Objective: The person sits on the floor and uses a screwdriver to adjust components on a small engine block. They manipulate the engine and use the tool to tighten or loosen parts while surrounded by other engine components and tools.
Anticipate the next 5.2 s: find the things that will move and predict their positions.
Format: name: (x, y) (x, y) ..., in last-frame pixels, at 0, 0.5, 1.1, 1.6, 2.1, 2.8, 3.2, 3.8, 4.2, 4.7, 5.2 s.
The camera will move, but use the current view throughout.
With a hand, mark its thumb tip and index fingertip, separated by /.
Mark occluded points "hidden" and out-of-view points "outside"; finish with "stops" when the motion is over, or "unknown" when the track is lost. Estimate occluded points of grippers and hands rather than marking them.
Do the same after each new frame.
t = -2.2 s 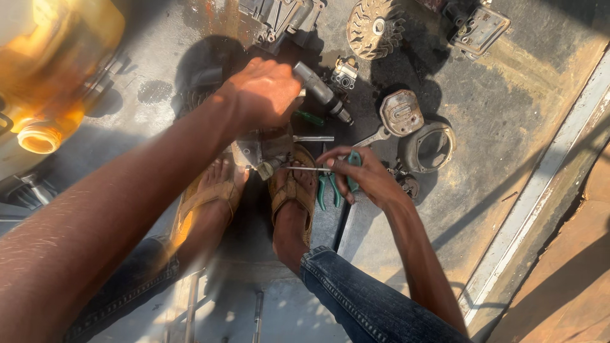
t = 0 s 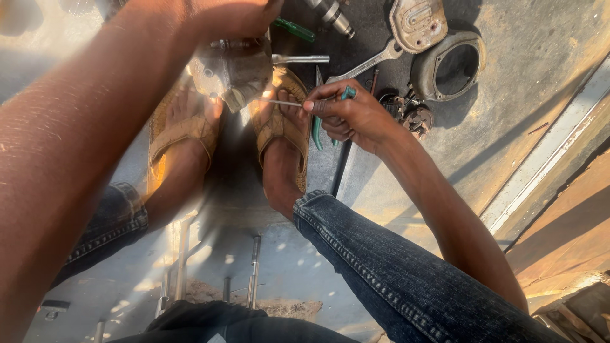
small metal engine block: (227, 52) (224, 51) (219, 53) (210, 49) (205, 41) (198, 39) (198, 41) (194, 27) (197, 20) (228, 23) (232, 33)
teal T-handle screwdriver: (338, 101) (336, 95) (335, 94) (340, 89) (341, 91) (331, 98) (328, 100) (335, 102) (343, 94) (363, 75) (370, 68)
left hand: (270, 5)/(258, 11) (268, 10)/(257, 12) (269, 13)/(260, 12) (270, 8)/(263, 2) (273, 2)/outside (261, 8)/(258, 3) (254, 19)/(258, 9) (262, 12)/outside (279, 5)/outside outside outside
right hand: (309, 108)/(308, 117) (304, 102)/(310, 118) (301, 104)/(308, 111) (318, 71)/(329, 92) (331, 73)/(330, 88) (299, 97)/(298, 110) (294, 94)/(301, 112) (318, 84)/(325, 109) (336, 70)/(324, 92) (369, 44)/(365, 65) (381, 34)/(366, 54)

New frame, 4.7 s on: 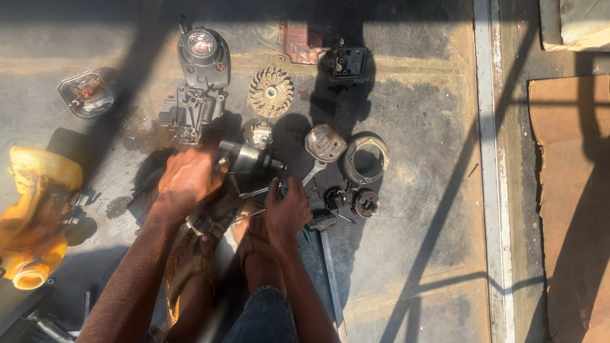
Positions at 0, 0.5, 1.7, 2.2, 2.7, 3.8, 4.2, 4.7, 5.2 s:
small metal engine block: (195, 195) (200, 199) (202, 201) (201, 200) (200, 199) (120, 252) (110, 278) (191, 310) (185, 331)
teal T-handle screwdriver: (282, 192) (288, 186) (285, 185) (282, 187) (278, 183) (144, 260) (127, 309) outside outside
left hand: (225, 169)/(210, 169) (228, 166)/(219, 153) (225, 164)/(213, 162) unknown
right hand: (276, 176)/(283, 186) (284, 168)/(284, 179) (274, 177)/(277, 182) (275, 174)/(278, 185) (267, 177)/(273, 180) (148, 287)/(155, 243) (122, 334)/(159, 306) outside outside

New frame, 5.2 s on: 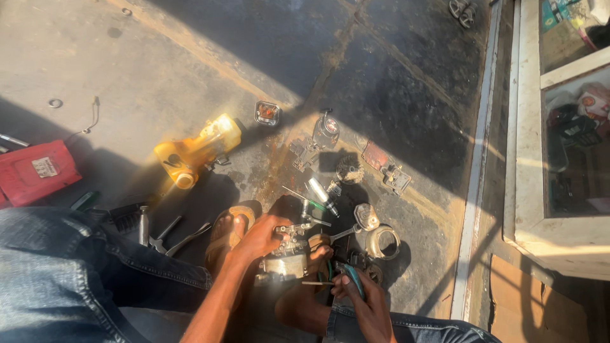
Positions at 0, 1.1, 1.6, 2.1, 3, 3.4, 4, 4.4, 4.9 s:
teal T-handle screwdriver: (353, 279) (320, 269) (287, 265) (295, 265) (296, 289) hidden hidden hidden hidden
left hand: (286, 238)/(288, 222) (284, 229)/(288, 213) (295, 224)/(298, 208) (349, 237)/(353, 250) (352, 263)/(352, 278) (355, 267)/(353, 268) (350, 253)/(347, 245) (346, 235)/(336, 218) (312, 241)/(308, 234)
right hand: (346, 276)/(336, 282) (311, 270)/(309, 273) (288, 272)/(292, 266) (312, 252)/(316, 240) (329, 281)/(354, 283) (334, 277)/(359, 275) (343, 245)/(322, 225) (320, 230)/(302, 221) (306, 233)/(290, 226)

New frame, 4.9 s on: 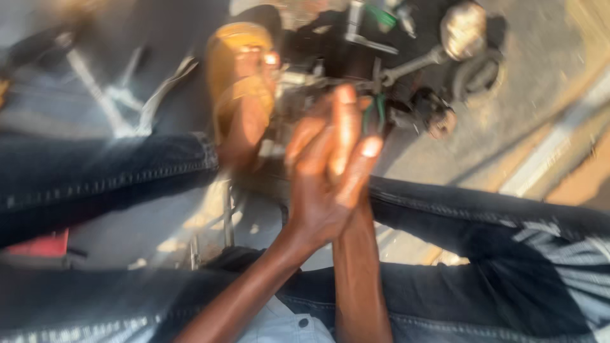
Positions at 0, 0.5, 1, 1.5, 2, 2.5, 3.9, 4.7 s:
teal T-handle screwdriver: hidden (342, 191) (325, 202) (329, 202) (326, 201) (326, 186) (322, 193) (333, 190)
left hand: (359, 149)/(351, 120) (344, 122)/(358, 110) (309, 195)/(326, 183) (314, 199)/(325, 187) (314, 202)/(328, 191) (314, 193)/(325, 181) stops
right hand: (348, 126)/(316, 96) (404, 117)/(390, 97) (334, 244)/(317, 226) (353, 225)/(346, 222) (355, 231)/(329, 227) (352, 239)/(337, 236) (338, 234)/(329, 217) (357, 219)/(339, 213)

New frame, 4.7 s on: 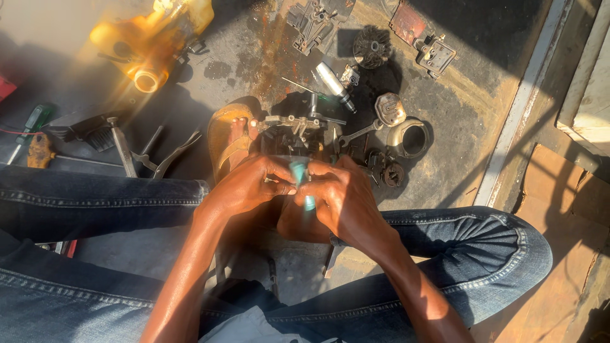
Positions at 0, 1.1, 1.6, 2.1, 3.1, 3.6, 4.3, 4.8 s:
teal T-handle screwdriver: (302, 183) (296, 178) (303, 184) (299, 175) (295, 176) (291, 175) stops
right hand: (318, 196)/(307, 194) (315, 193)/(305, 197) (309, 186)/(302, 169) (311, 196)/(301, 178) (310, 194)/(300, 173) (310, 193)/(304, 190) (315, 193)/(305, 192) (311, 186)/(305, 175)

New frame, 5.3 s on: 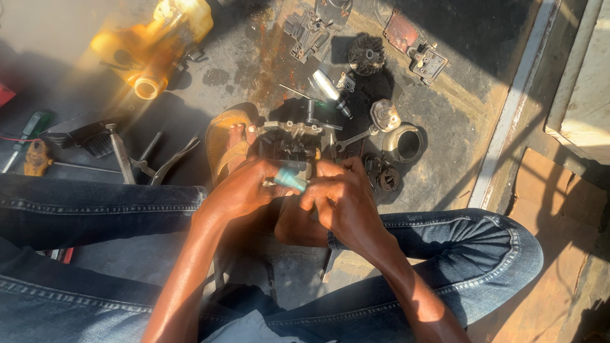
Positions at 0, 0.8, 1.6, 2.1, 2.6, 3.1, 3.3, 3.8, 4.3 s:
small metal engine block: (290, 153) (290, 153) (289, 156) (292, 156) (292, 158) (296, 157) (298, 158) stops
teal T-handle screwdriver: (291, 179) (290, 187) (293, 186) (301, 187) (327, 185) (333, 182) (338, 181) (345, 182) (348, 176)
left hand: (286, 194)/(292, 190) (274, 189)/(286, 177) (271, 198)/(263, 193) (277, 203)/(277, 193) (280, 203)/(281, 195) (284, 199)/(281, 194) (285, 192)/(277, 187) (271, 160)/(276, 162) (263, 168)/(277, 156)
right hand: (313, 197)/(299, 189) (297, 197)/(293, 177) (299, 198)/(301, 181) (306, 199)/(307, 179) (327, 196)/(331, 177) (332, 193)/(337, 174) (337, 191)/(342, 172) (344, 190)/(348, 174) (345, 186)/(351, 180)

